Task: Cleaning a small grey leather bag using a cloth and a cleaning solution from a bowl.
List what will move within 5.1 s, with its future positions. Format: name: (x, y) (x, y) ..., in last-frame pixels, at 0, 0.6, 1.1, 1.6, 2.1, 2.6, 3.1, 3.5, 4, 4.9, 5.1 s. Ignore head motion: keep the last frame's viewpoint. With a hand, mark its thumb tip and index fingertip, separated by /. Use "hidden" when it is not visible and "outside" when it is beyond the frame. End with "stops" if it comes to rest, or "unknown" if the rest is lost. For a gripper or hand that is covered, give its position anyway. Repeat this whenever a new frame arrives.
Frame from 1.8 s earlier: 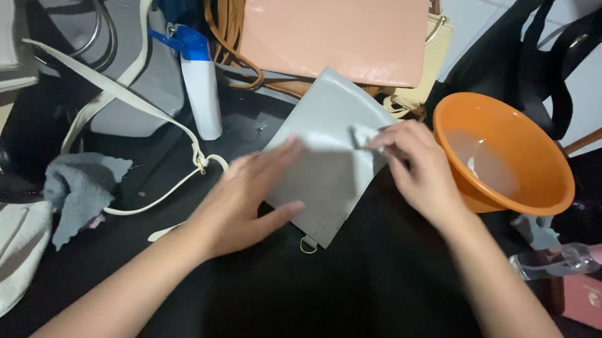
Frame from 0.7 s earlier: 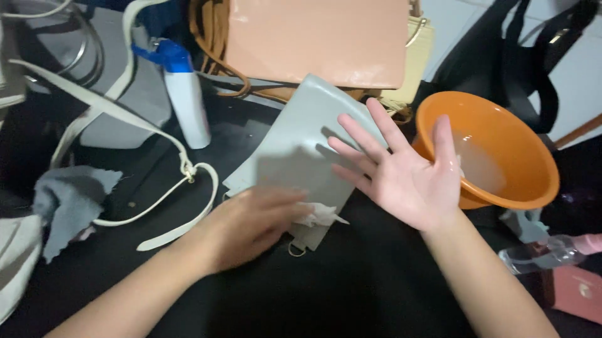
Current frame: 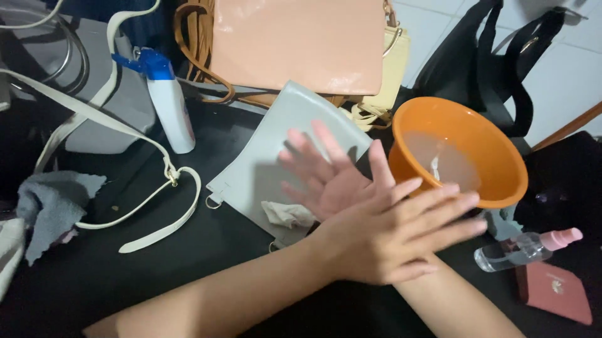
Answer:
small white cloth wipe: (287, 215) (287, 215) (287, 215) (287, 215) (321, 188) (356, 124) (336, 162) (329, 186) (369, 127) (333, 186) (345, 166)
left hand: (431, 262)/(472, 226) (415, 236)/(454, 192) (340, 203)/(312, 184) (290, 181)/(272, 184) (302, 180)/(307, 179) (337, 129)/(356, 123) (312, 177)/(339, 170) (309, 232)/(322, 204) (358, 195)/(363, 140) (320, 236)/(327, 191) (339, 215)/(340, 167)
right hand: (377, 144)/(312, 126) (372, 144)/(309, 130) (389, 166)/(277, 209) (421, 136)/(408, 109) outside/(295, 315) (323, 317)/(294, 297) (322, 313)/(294, 301) (320, 317)/(295, 305) (328, 324)/(292, 306) (320, 322)/(291, 307) (321, 322)/(293, 308)

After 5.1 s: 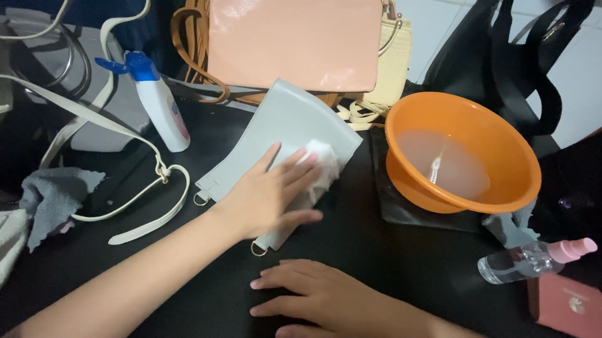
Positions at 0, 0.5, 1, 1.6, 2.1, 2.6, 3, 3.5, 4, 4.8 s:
small white cloth wipe: (321, 167) (322, 135) (291, 165) (301, 126) (271, 154) (289, 101) (229, 172) (244, 142) (255, 198) (276, 194)
left hand: (318, 218)/(323, 168) (318, 197)/(317, 144) (301, 214)/(294, 161) (299, 190)/(293, 138) (278, 204)/(267, 151) (294, 171)/(283, 117) (236, 239)/(224, 184) (273, 205)/(263, 148) (267, 289)/(278, 217) (279, 268)/(298, 218)

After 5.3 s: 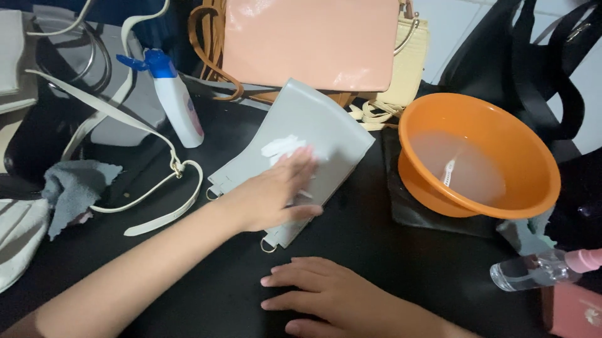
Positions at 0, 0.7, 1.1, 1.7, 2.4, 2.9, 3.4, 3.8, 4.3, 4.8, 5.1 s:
small white cloth wipe: (290, 157) (277, 187) (273, 196) (316, 255) (324, 256) (318, 227) (298, 220) (312, 212) (308, 223) (307, 238) (306, 235)
left hand: (317, 212)/(316, 161) (277, 225)/(297, 192) (276, 194)/(270, 181) (311, 249)/(305, 242) (312, 248)/(312, 231) (316, 245)/(326, 230) (303, 230)/(324, 206) (294, 219)/(320, 206) (294, 219)/(314, 213) (291, 227)/(302, 230) (286, 227)/(305, 221)
right hand: (288, 327)/(264, 308) (289, 329)/(266, 308) (294, 325)/(267, 307) (315, 279)/(316, 242) (319, 263)/(322, 254) (330, 236)/(325, 240) (313, 256)/(318, 217) (352, 213)/(349, 217) (339, 222)/(339, 201) (336, 235)/(330, 224) (345, 230)/(330, 224)

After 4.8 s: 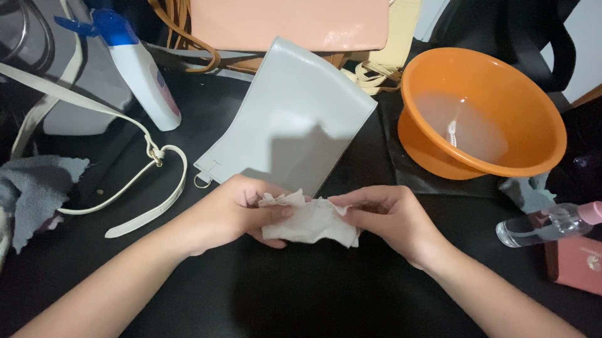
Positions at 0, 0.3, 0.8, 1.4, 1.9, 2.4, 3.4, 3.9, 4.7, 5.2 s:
small white cloth wipe: (311, 221) (311, 218) (311, 218) (312, 213) (313, 210) (317, 213) (317, 220) (317, 215) (313, 220) (330, 217)
left hand: (295, 211)/(306, 213) (291, 212)/(310, 203) (283, 210)/(320, 199) (270, 170)/(306, 170) (290, 202)/(308, 179) (291, 220)/(308, 197) (289, 216)/(313, 212) (287, 213)/(313, 204) (293, 222)/(319, 194) (314, 223)/(323, 186)
right hand: (342, 213)/(333, 202) (352, 208)/(334, 202) (350, 211)/(327, 208) (348, 211)/(326, 204) (350, 214)/(329, 212) (343, 209)/(338, 161) (351, 219)/(326, 211) (359, 207)/(326, 201) (345, 220)/(323, 207) (340, 210)/(328, 202)

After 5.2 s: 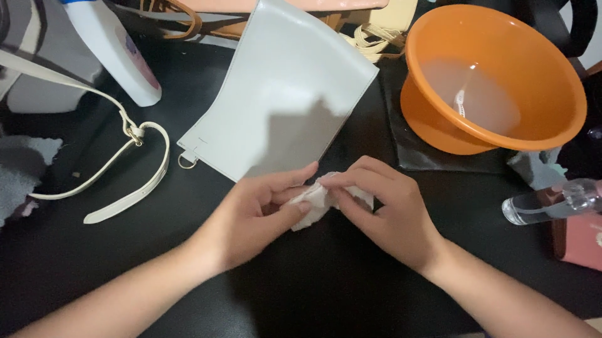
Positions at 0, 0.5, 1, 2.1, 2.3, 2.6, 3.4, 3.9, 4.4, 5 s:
small white cloth wipe: (325, 198) (322, 201) (317, 195) (313, 190) (317, 182) (326, 177) (323, 196) (320, 205) (315, 200) (317, 208)
left hand: (307, 205)/(317, 164) (312, 206)/(312, 152) (310, 208)/(310, 149) (310, 192)/(310, 148) (300, 185)/(302, 139) (303, 188)/(301, 128) (304, 200)/(315, 186) (298, 193)/(306, 201) (306, 209)/(305, 199) (310, 209)/(323, 192)
right hand: (335, 191)/(322, 181) (325, 211)/(321, 171) (332, 201)/(331, 181) (336, 196)/(319, 179) (342, 189)/(344, 167) (324, 202)/(321, 180) (334, 200)/(322, 194) (336, 204)/(322, 216) (332, 203)/(339, 184) (329, 201)/(323, 194)

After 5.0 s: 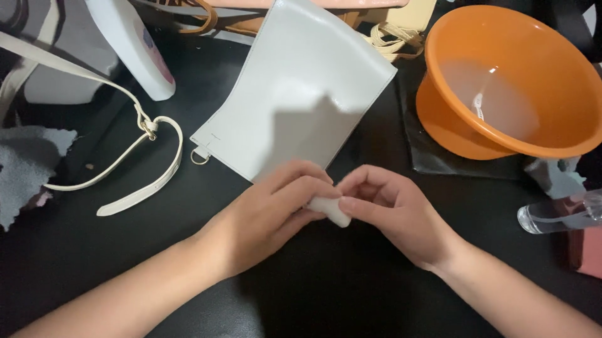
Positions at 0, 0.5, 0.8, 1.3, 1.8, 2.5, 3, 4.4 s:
small white cloth wipe: (330, 209) (332, 210) (332, 202) (315, 69) (291, 107) (337, 44) (328, 73) (352, 41)
left hand: (323, 211)/(338, 194) (324, 214)/(318, 205) (325, 214)/(323, 213) (288, 185)/(286, 156) (275, 187)/(280, 168) (283, 188)/(284, 163) (279, 177)/(281, 166) (302, 187)/(286, 160)
right hand: (342, 203)/(336, 196) (328, 229)/(333, 215) (336, 208)/(337, 211) (321, 81)/(319, 68) (308, 110)/(290, 103) (350, 73)/(329, 53) (328, 87)/(319, 86) (343, 48)/(339, 41)

